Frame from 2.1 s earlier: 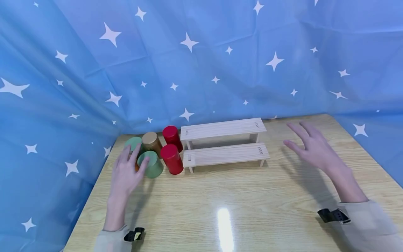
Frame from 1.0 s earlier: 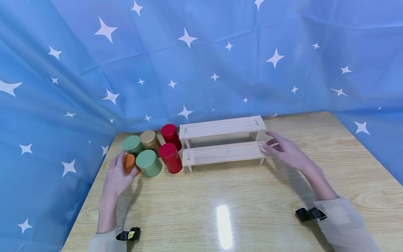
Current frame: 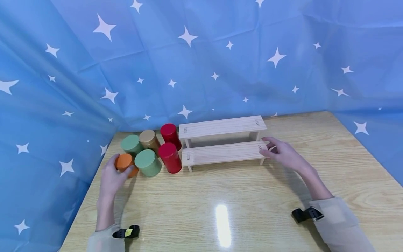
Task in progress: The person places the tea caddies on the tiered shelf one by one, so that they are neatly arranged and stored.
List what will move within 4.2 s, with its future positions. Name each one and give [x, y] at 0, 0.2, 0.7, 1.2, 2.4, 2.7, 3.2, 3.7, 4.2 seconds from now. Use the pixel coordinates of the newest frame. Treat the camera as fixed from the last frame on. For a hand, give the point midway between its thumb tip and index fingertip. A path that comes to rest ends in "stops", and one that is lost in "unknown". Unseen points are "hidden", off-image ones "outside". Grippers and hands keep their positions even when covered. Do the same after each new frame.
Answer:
orange tea caddy: [127, 165] [125, 163] [119, 156] [128, 150] [183, 153] [194, 153] [217, 154] [230, 149] [242, 147]
left hand: [129, 161] [127, 159] [123, 152] [132, 147] [189, 150] [202, 151] [225, 150] [238, 146] [249, 143]

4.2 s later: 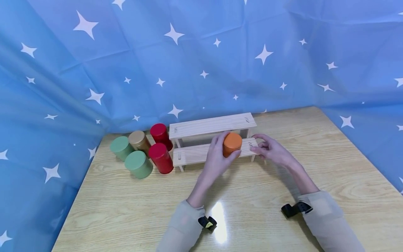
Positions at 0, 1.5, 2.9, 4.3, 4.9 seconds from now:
orange tea caddy: [232, 145] [239, 141] stops
left hand: [240, 141] [237, 136] [184, 140] [144, 153] [144, 159]

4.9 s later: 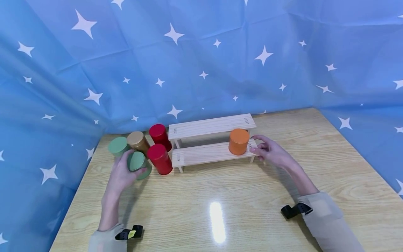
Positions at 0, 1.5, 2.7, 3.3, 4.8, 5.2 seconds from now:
green tea caddy: [139, 165] [145, 152] [190, 151] [207, 148] [217, 144] [216, 145]
left hand: [143, 160] [152, 145] [199, 145] [216, 143] [226, 138] [213, 133]

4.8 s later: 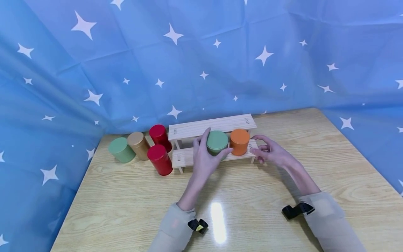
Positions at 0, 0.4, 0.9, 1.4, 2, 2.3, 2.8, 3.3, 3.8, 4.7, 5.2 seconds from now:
tall red tea caddy: [160, 160] [160, 160] [160, 160] [160, 160] [160, 158] [161, 159] [158, 157] [157, 151] [169, 153] [186, 147] [191, 145]
left hand: [226, 138] [213, 134] [191, 137] [171, 144] [165, 149] [165, 151] [163, 149] [161, 144] [174, 146] [192, 140] [197, 137]

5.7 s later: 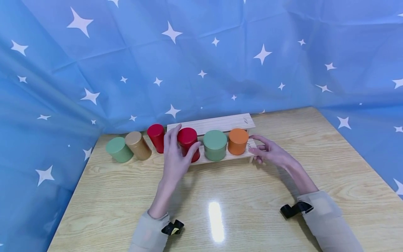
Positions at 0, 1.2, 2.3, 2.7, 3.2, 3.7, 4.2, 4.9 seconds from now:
green tea caddy: [120, 150] [120, 150] [119, 149] [121, 154] [122, 158] [119, 160] [113, 151] [131, 141]
left hand: [195, 135] [153, 132] [125, 150] [119, 150] [121, 153] [119, 154] [113, 147] [133, 137]

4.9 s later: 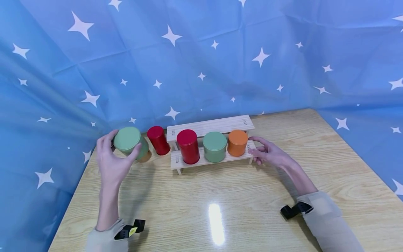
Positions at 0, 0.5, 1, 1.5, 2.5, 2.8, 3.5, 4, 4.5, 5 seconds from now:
green tea caddy: [131, 143] [144, 134] [157, 123] [179, 113] [228, 111] [232, 112] [235, 114] stops
left hand: [133, 138] [147, 130] [160, 119] [185, 109] [234, 106] [238, 106] [241, 106] [240, 103] [233, 98] [210, 99]

